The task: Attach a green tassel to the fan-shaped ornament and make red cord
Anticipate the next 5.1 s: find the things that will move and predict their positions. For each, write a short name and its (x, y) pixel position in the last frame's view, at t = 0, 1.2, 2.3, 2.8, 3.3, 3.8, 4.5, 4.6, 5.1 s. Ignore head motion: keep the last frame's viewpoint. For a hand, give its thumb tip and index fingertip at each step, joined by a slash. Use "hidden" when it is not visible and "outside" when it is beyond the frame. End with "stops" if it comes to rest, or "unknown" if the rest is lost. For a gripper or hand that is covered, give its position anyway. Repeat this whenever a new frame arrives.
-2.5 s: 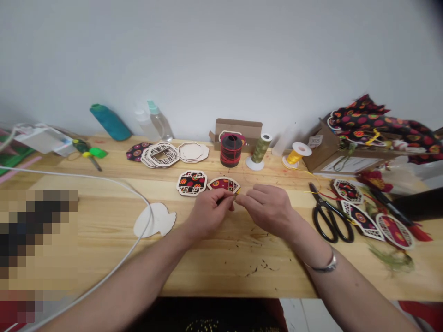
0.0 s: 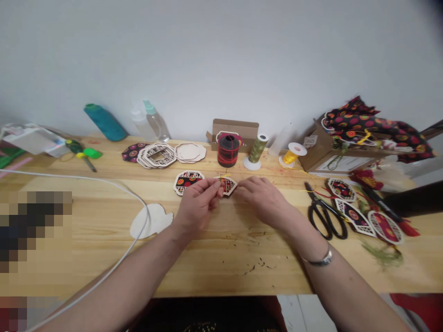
black scissors: (323, 211) (288, 251) (317, 212) (249, 245) (277, 213) (281, 220) (295, 213) (298, 207) (301, 204)
short red cord scrap: hidden (245, 221) (319, 190) (318, 186) stops
left hand: (224, 183)/(221, 186) (224, 188)/(222, 189) (220, 183)/(221, 186) (223, 189)/(222, 191) (230, 194)/(231, 197) (229, 192)/(228, 194) (224, 185)/(222, 188) (223, 185)/(221, 187) (228, 187)/(227, 192)
right hand: (248, 195)/(239, 195) (323, 250)/(268, 252) (302, 206)/(299, 210) (258, 216)/(238, 254) (288, 189)/(263, 219) (293, 198)/(262, 225) (287, 199)/(287, 221) (284, 200)/(297, 215) (266, 188)/(263, 180)

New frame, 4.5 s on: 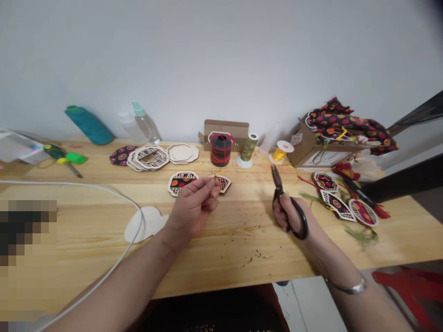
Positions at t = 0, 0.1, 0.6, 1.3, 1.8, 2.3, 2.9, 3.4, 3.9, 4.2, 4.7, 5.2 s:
green tassel with yellow loop: (215, 179) (214, 179) (220, 185) (222, 190) (226, 188) (221, 188) (221, 187) (221, 187) (221, 188) (224, 188) stops
black scissors: (285, 203) (288, 199) (290, 195) (294, 190) stops
left hand: (219, 183)/(217, 186) (218, 182)/(217, 185) (223, 184)/(222, 190) (225, 190)/(224, 199) (228, 189)/(226, 195) (224, 185)/(222, 193) (224, 185)/(222, 192) (224, 185)/(222, 192) (224, 186)/(224, 194) (227, 189)/(227, 195) stops
right hand: (278, 192)/(279, 214) (275, 194)/(287, 207) (259, 184)/(255, 177) (232, 198)/(225, 200) (231, 189)/(232, 189) (228, 195)/(227, 197) (227, 196)/(226, 198) (226, 199)/(224, 202) (233, 191)/(234, 192) (234, 190)/(236, 188) (230, 195)/(228, 196) (233, 194)/(228, 195)

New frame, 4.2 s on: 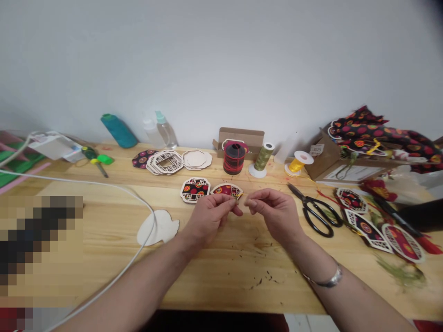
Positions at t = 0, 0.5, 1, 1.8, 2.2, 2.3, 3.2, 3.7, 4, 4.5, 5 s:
left hand: (239, 200)/(239, 206) (238, 200)/(240, 207) (238, 200)/(238, 208) (237, 198)/(239, 206) (236, 198)/(238, 207) (236, 198)/(237, 207) (240, 202)/(242, 208) (237, 208)/(245, 204) (235, 209)/(241, 206) (238, 206)/(241, 208) (234, 196)/(237, 207)
right hand: (247, 203)/(250, 201) (242, 207)/(240, 208) (245, 206)/(240, 207) (249, 202)/(247, 204) (249, 200)/(247, 203) (249, 201)/(248, 203) (241, 208)/(238, 207) (240, 210)/(236, 205) (240, 213)/(233, 210) (241, 218)/(235, 214) (234, 235)/(226, 242)

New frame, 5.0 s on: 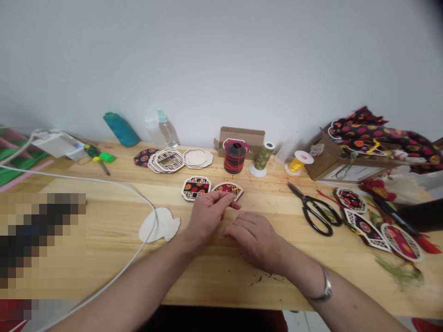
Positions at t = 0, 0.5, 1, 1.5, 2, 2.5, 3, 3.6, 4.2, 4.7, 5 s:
green tassel with yellow loop: (233, 195) (235, 195) (243, 199) (244, 199) (237, 196) (233, 192) (234, 193) (237, 196) (239, 199) (235, 194) (237, 194)
left hand: (235, 194)/(237, 205) (235, 193)/(239, 205) (243, 201)/(242, 215) (243, 203)/(245, 215) (237, 197)/(240, 204) (232, 193)/(235, 202) (233, 194)/(236, 202) (237, 197)/(239, 204) (238, 199)/(240, 206) (237, 194)/(237, 201) (238, 194)/(239, 201)
right hand: (234, 231)/(227, 238) (244, 202)/(242, 217) (243, 199)/(242, 201) (244, 198)/(243, 201) (232, 222)/(228, 217) (232, 224)/(236, 239) (237, 224)/(236, 235) (258, 202)/(253, 215) (237, 233)/(233, 244) (209, 305)/(211, 287) (243, 204)/(239, 208)

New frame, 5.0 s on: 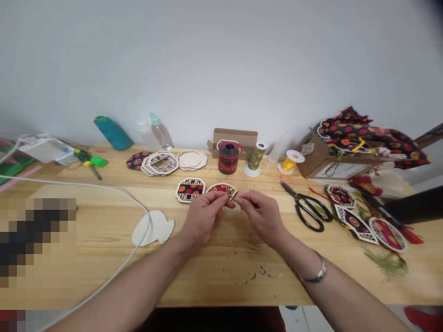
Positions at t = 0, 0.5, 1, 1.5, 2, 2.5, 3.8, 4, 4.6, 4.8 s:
green tassel with yellow loop: (230, 195) (233, 201) (240, 199) (250, 193) (238, 202) (238, 211) (218, 191) (217, 191) (222, 197) (222, 198)
black scissors: (307, 205) (307, 205) (307, 205) (307, 205) (307, 205) (307, 205) (303, 205) (303, 204) (267, 233) (259, 231)
left hand: (230, 195)/(232, 202) (235, 201)/(238, 208) (239, 204)/(242, 213) (235, 202)/(236, 203) (236, 203)/(242, 197) (243, 212)/(245, 216) (224, 189)/(226, 190) (224, 189)/(225, 190) (229, 193)/(230, 194) (229, 194)/(230, 195)
right hand: (236, 204)/(232, 208) (235, 196)/(236, 204) (244, 190)/(244, 195) (262, 178)/(259, 181) (241, 201)/(237, 202) (242, 200)/(240, 203) (309, 211)/(309, 201) (314, 211)/(313, 200) (263, 246)/(263, 218) (256, 242)/(259, 219)

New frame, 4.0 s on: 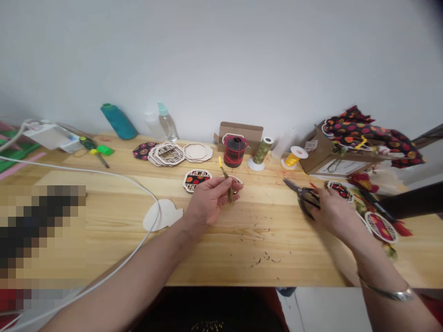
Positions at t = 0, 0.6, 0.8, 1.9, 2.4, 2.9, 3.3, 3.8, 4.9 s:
green tassel with yellow loop: (228, 181) (232, 186) (233, 187) (234, 189) (240, 189) (248, 195) (265, 171) (234, 187) (250, 194)
black scissors: (306, 196) (274, 220) (267, 218) (292, 226) (304, 203) (321, 198) stops
left hand: (234, 179)/(235, 180) (239, 182)/(240, 184) (240, 183)/(240, 185) (239, 184)/(241, 184) (247, 196)/(251, 194) (253, 206)/(255, 212) (255, 208)/(261, 224) (245, 191)/(247, 200) (251, 202)/(250, 211)
right hand: (316, 203)/(315, 193) (269, 233)/(269, 208) (262, 229)/(265, 209) (288, 232)/(293, 220) (296, 199)/(295, 196) (249, 188)/(251, 190) (269, 172)/(267, 172) (247, 204)/(242, 204) (249, 188)/(252, 195)

